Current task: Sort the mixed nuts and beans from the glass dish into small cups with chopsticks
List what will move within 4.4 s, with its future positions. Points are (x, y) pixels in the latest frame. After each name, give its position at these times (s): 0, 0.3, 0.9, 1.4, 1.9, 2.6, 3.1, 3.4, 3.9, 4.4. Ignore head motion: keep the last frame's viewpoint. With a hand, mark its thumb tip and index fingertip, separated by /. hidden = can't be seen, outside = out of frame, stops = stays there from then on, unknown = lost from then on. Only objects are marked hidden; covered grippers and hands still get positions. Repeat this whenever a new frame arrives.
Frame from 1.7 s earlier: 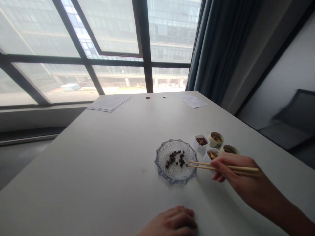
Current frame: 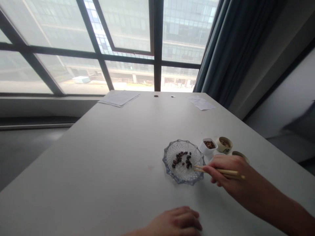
pair of wooden chopsticks: (220, 172) (228, 176) (233, 178) (232, 184) (220, 178) (216, 180) outside (281, 191) (215, 185) (219, 185)
right hand: (205, 164)/(218, 185) (215, 167)/(213, 176) (222, 166)/(219, 172) (219, 172)/(218, 186) (213, 173)/(208, 179) (210, 173)/(203, 181) outside/(310, 181) (268, 178)/(255, 178) (208, 178)/(203, 188) (211, 181)/(207, 189)

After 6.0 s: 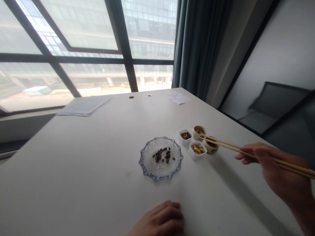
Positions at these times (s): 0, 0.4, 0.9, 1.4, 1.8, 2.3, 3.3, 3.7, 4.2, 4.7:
pair of wooden chopsticks: (258, 155) (199, 155) (196, 154) (245, 146) (247, 151) (188, 155) (196, 157) (201, 159) (184, 155) (183, 157)
dark brown bean: hidden hidden (170, 150) (193, 133) hidden hidden hidden hidden hidden hidden
right hand: (248, 147)/(241, 149) (192, 152)/(192, 163) (194, 149)/(189, 156) (243, 136)/(235, 141) (236, 142)/(229, 143) (186, 150)/(183, 158) unknown

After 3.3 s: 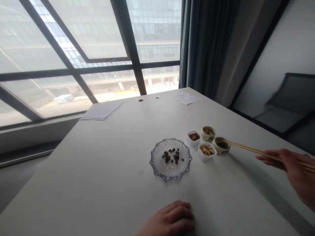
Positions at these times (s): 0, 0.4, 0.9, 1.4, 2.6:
pair of wooden chopsticks: (205, 159) (210, 160) (192, 156) (192, 157) (274, 162)

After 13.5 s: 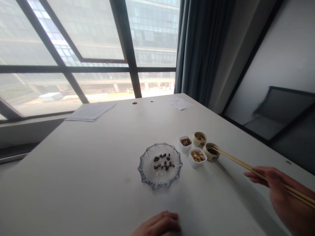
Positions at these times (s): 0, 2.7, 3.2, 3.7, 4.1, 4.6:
pair of wooden chopsticks: (266, 177) (200, 182) (202, 176) (199, 171) (197, 168) (197, 170)
right hand: (264, 169)/(256, 169) (192, 177)/(186, 181) (197, 169)/(189, 174) (193, 165)/(189, 173) (194, 163)/(189, 169) (195, 164)/(190, 172)

